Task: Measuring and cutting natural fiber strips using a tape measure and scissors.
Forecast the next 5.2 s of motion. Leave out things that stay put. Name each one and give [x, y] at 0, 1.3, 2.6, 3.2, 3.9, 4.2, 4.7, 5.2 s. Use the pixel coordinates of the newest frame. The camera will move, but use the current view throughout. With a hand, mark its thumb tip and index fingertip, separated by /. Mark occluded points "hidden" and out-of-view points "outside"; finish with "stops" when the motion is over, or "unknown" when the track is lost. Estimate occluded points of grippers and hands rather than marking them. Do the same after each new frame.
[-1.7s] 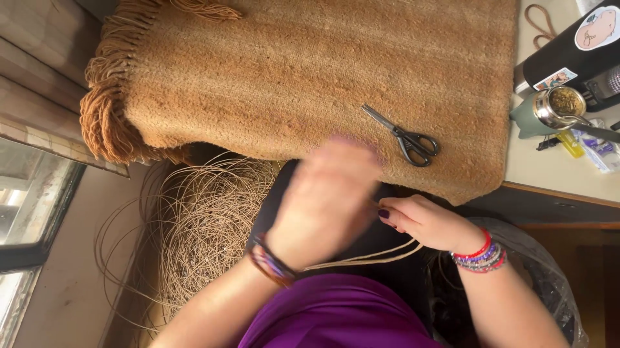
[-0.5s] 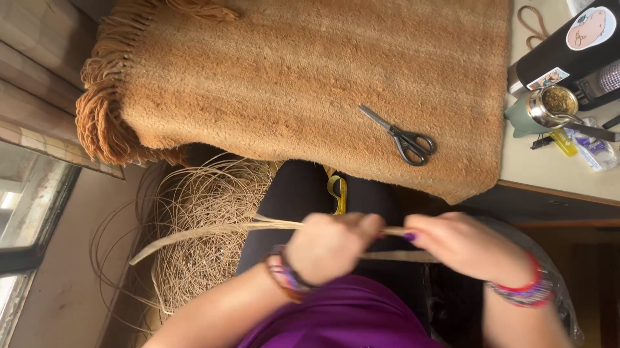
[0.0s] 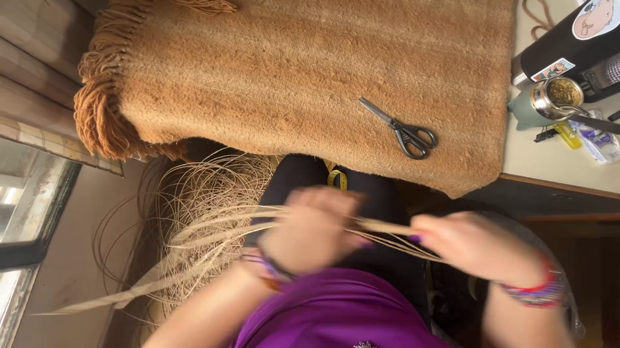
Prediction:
bundle of natural fiber strips: [383, 227] [385, 232] [375, 228] [373, 227] [372, 231] [357, 209] [369, 225] [327, 189]
left hand: [366, 245]/[360, 198] [390, 252]/[380, 223] [384, 242]/[377, 209] [377, 237]/[372, 214] [366, 233]/[361, 233] [295, 209]/[298, 204] [381, 243]/[370, 225] [328, 195]/[328, 192]
right hand: [419, 239]/[437, 245] [394, 238]/[412, 245] [384, 232]/[391, 234] [381, 230]/[386, 229] [381, 233]/[395, 238] [423, 227]/[430, 234] [374, 229]/[391, 232] [416, 149]/[415, 121]

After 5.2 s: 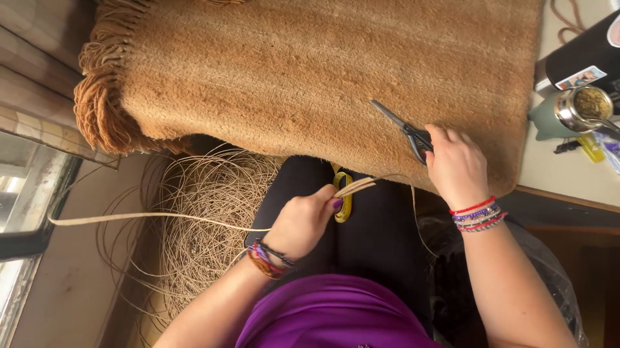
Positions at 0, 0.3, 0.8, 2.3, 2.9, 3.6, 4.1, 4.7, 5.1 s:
black-handled scissors: [410, 131] [426, 153] [393, 232] [413, 142] stops
bundle of natural fiber strips: [334, 196] [320, 195] [338, 222] [327, 185] [349, 188] [375, 197] [377, 230] [371, 225] [382, 220]
left hand: [336, 204]/[335, 200] [319, 203]/[312, 207] [334, 232]/[326, 231] [329, 184]/[342, 200] [350, 179]/[369, 184] [358, 173]/[339, 188] [363, 229]/[363, 226] [305, 219]/[291, 208] [325, 225]/[331, 220]
right hand: [429, 156]/[429, 127] [424, 185]/[433, 161] [386, 267]/[371, 244] [382, 206]/[374, 215] [368, 214]/[358, 223] [386, 209]/[392, 228] [386, 237]/[403, 244] [453, 255]/[464, 264] [451, 242]/[462, 248]

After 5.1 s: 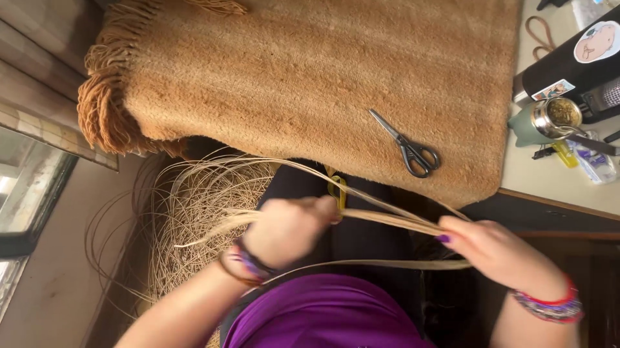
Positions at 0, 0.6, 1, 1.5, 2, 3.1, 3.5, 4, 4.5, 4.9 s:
bundle of natural fiber strips: [378, 217] [387, 236] [375, 222] [366, 209] [373, 219] [380, 236] [361, 204] [371, 210] [373, 235] [348, 211]
left hand: [324, 220]/[329, 216] [370, 241]/[370, 238] [334, 233]/[323, 211] [285, 199]/[273, 199] [323, 222]/[327, 220] [391, 248]/[372, 233] [287, 199]/[283, 193] [293, 212]/[316, 196] [364, 235]/[377, 214] [275, 205]/[294, 198]
right hand: [443, 240]/[452, 246] [422, 248]/[432, 254] [438, 248]/[446, 254] [464, 242]/[475, 252] [429, 239]/[436, 244] [386, 238]/[403, 241] [445, 231]/[457, 240] [437, 228]/[439, 232] [385, 238]/[372, 233] [418, 232]/[408, 228]

